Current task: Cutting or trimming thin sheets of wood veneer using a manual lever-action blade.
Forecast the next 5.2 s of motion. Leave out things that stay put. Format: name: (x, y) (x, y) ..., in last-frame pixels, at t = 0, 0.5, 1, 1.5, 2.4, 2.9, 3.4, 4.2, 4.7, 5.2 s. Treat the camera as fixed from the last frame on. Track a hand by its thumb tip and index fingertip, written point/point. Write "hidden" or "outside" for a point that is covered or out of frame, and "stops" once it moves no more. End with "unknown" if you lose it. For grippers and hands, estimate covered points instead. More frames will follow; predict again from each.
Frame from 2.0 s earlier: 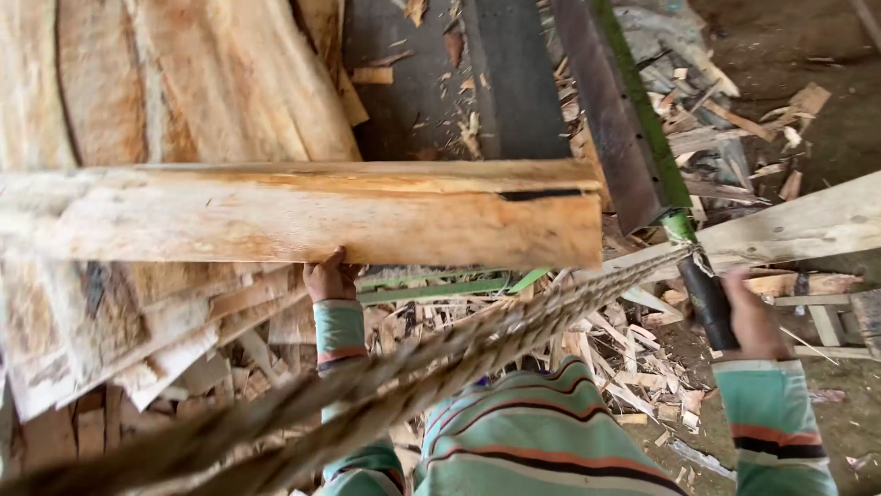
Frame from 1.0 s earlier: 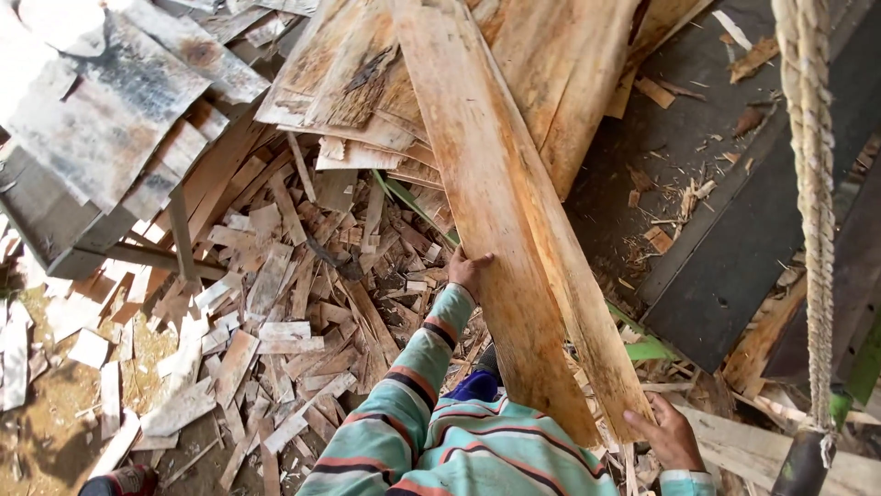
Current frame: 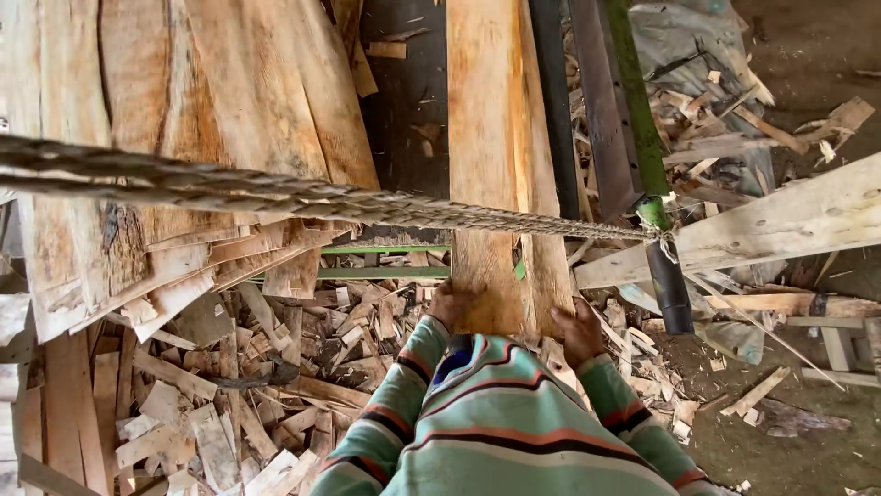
long split veneer strip: (498, 158) (496, 159) (510, 157) (507, 131) (505, 117) (505, 108) (490, 113) (480, 146) (401, 154) (118, 273)
green lever blade with black handle: (615, 103) (615, 103) (615, 103) (586, 93) (571, 86) (584, 84) (569, 101) (520, 27) stops
left hand: (472, 296)/(472, 272) (477, 293)/(470, 271) (488, 268)/(469, 250) (494, 248)/(470, 234) (468, 192)/(476, 187) (491, 190)/(478, 182) (472, 211)/(465, 200) (448, 273)/(448, 270) (408, 295)/(416, 279) (214, 394)/(205, 382)
right hand: (558, 313)/(562, 303) (590, 318)/(589, 307) (583, 305)/(582, 293) (653, 264)/(629, 265) (616, 270)/(632, 253) (616, 283)/(631, 270) (596, 292)/(615, 289) (512, 308)/(523, 289) (497, 310)/(495, 284) (287, 332)/(272, 302)

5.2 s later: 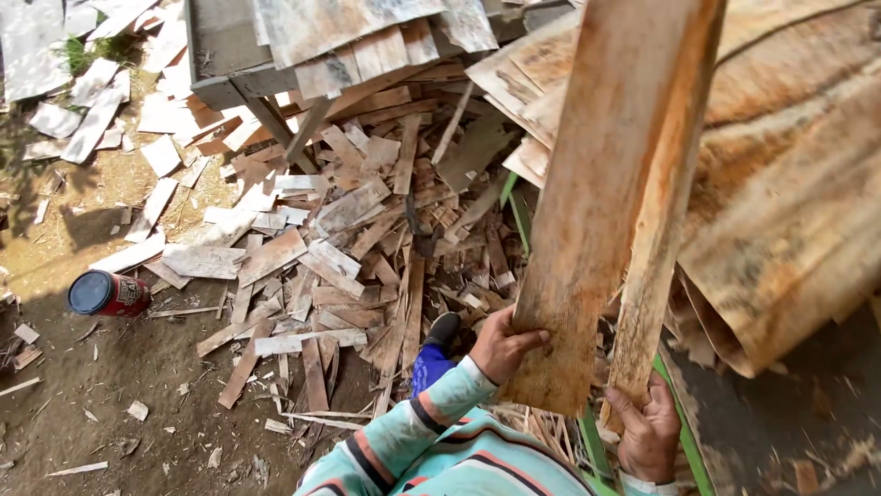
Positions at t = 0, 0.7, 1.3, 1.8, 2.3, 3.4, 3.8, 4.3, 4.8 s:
long split veneer strip: (626, 193) outside stops
wide cracked veneer sheet with knot hole: (785, 234) (785, 234) (785, 234) (785, 234) (814, 248) outside (840, 362) (853, 369) (855, 370)
left hand: (548, 336)/(551, 318) (409, 132)/(378, 125) (548, 343)/(559, 334) (611, 294)/(619, 280) (629, 286)/(649, 269) (644, 272)/(656, 261) (644, 301)/(665, 276) (637, 355)/(674, 354) (646, 353)/(675, 357)
right hand: (614, 390)/(636, 360) (435, 213)/(430, 203) (510, 388)/(515, 370) (640, 353)/(677, 349) (673, 342)/(701, 325) outside outside outside/(726, 493) (722, 471)/(720, 470)

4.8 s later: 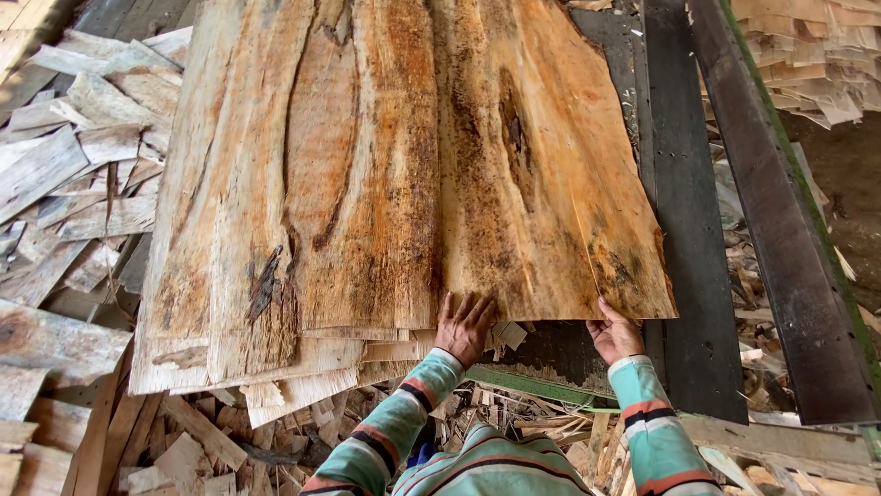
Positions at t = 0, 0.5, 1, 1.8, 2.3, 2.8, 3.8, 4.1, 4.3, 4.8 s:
wide cracked veneer sheet with knot hole: (551, 158) (543, 161) (540, 167) (543, 136) stops
dark-stained veneer piece with curved edge: (372, 172) (382, 171) (378, 151) (392, 155) (448, 139) (500, 166) (495, 174) (487, 185) (490, 204) (515, 212)
left hand: (481, 324)/(493, 299) (448, 331)/(447, 299) (396, 299)/(405, 275) (432, 291)/(436, 281) (449, 325)/(460, 313) (427, 219)/(413, 190) (416, 210)/(402, 191) (411, 211)/(398, 192) (411, 209)/(394, 192) (420, 219)/(399, 194)
right hand: (603, 300)/(602, 298) (611, 294)/(611, 292) (630, 291)/(627, 286) (402, 284)/(418, 232) (451, 242)/(451, 223) (539, 289)/(535, 282) (572, 264)/(573, 269) (534, 294)/(544, 295) (530, 321)/(540, 323) (563, 333)/(561, 341)

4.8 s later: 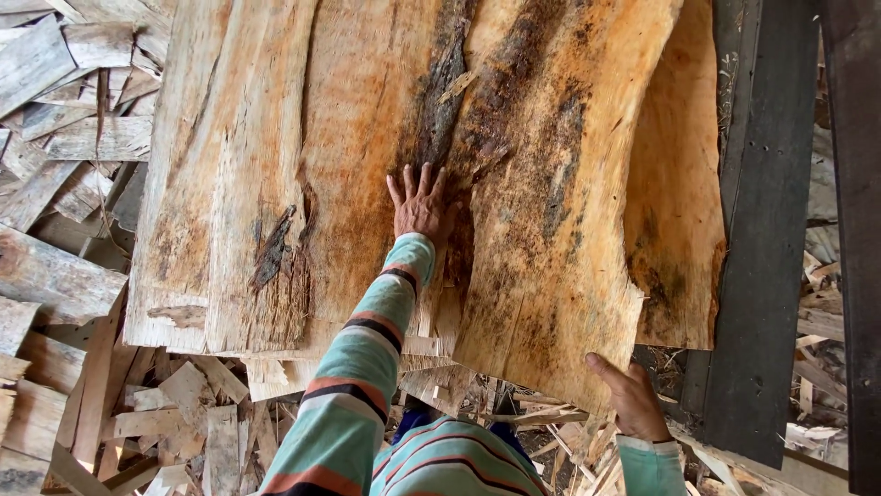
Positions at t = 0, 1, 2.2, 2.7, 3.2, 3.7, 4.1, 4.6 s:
wide cracked veneer sheet with knot hole: (674, 179) (674, 179) (596, 209) (550, 214) (527, 144) (580, 198) (713, 193) (623, 185)
dark-stained veneer piece with curved edge: (564, 200) (640, 281) (122, 248) (110, 247) (198, 280) (203, 303) stops
left hand: (460, 201)/(439, 166) (554, 305)/(540, 293) (133, 359)/(112, 339) (135, 371)/(125, 353) (207, 346)/(160, 319) (471, 316)/(456, 308) (471, 300)/(462, 299) (491, 284)/(479, 282)
right hand: (598, 356)/(590, 358) outside/(700, 468) (697, 324)/(704, 329) (702, 183)/(680, 231) (788, 14)/outside (844, 237)/(865, 229) outside (722, 337)/(703, 329)

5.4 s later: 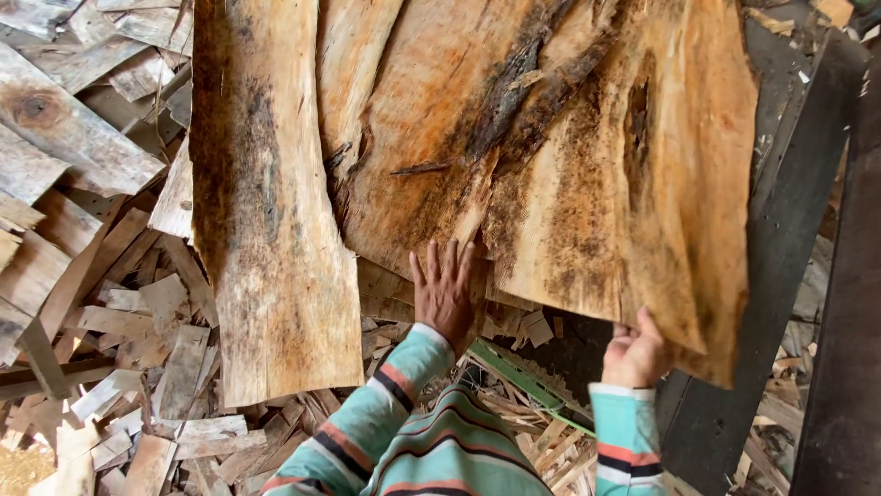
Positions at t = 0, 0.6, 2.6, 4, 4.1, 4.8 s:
wide cracked veneer sheet with knot hole: (633, 186) (624, 178) outside (278, 77) (286, 88) (327, 87)
narrow veneer strip with rough bark edge: hidden hidden hidden (388, 131) (388, 131) (367, 297)
left hand: (473, 293)/(468, 243) (432, 274)/(455, 240) (318, 160)/(338, 163) (228, 220)/(240, 199) (244, 219)/(254, 197) (273, 134)/(285, 121)
right hand: (645, 308)/(655, 304) (618, 296)/(628, 301) outside (317, 102)/(354, 71) (369, 115)/(390, 93) (409, 245)/(409, 245)

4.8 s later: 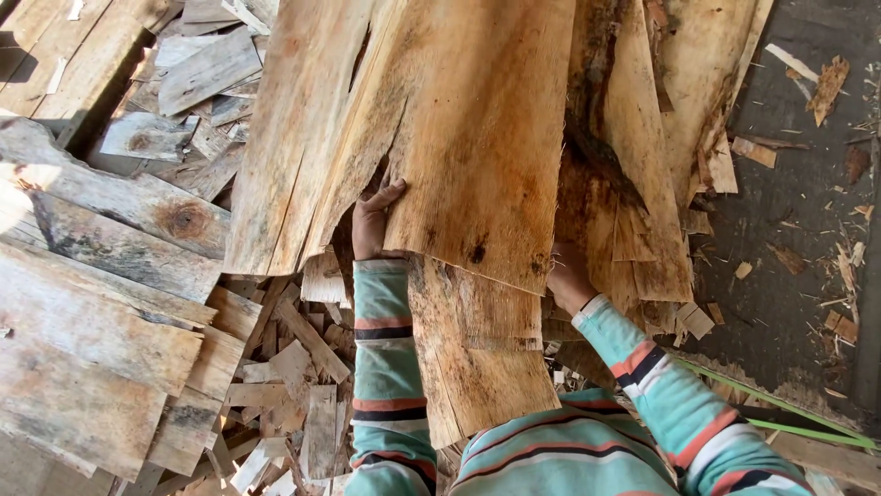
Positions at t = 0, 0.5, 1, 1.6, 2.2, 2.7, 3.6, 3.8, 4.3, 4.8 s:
wide cracked veneer sheet with knot hole: (392, 124) (383, 130) (380, 82) stops
narrow veneer strip with rough bark edge: (502, 314) (624, 249) (769, 329) outside outside outside outside outside outside outside
left hand: (393, 185)/(398, 170) (382, 192)/(393, 177) (699, 432)/(663, 389) outside/(867, 406) (782, 404)/(791, 410) outside outside outside/(869, 307) outside outside/(875, 328)
right hand: (531, 253)/(529, 253) (686, 318)/(673, 315) (846, 483)/(824, 466) outside outside outside outside outside outside outside

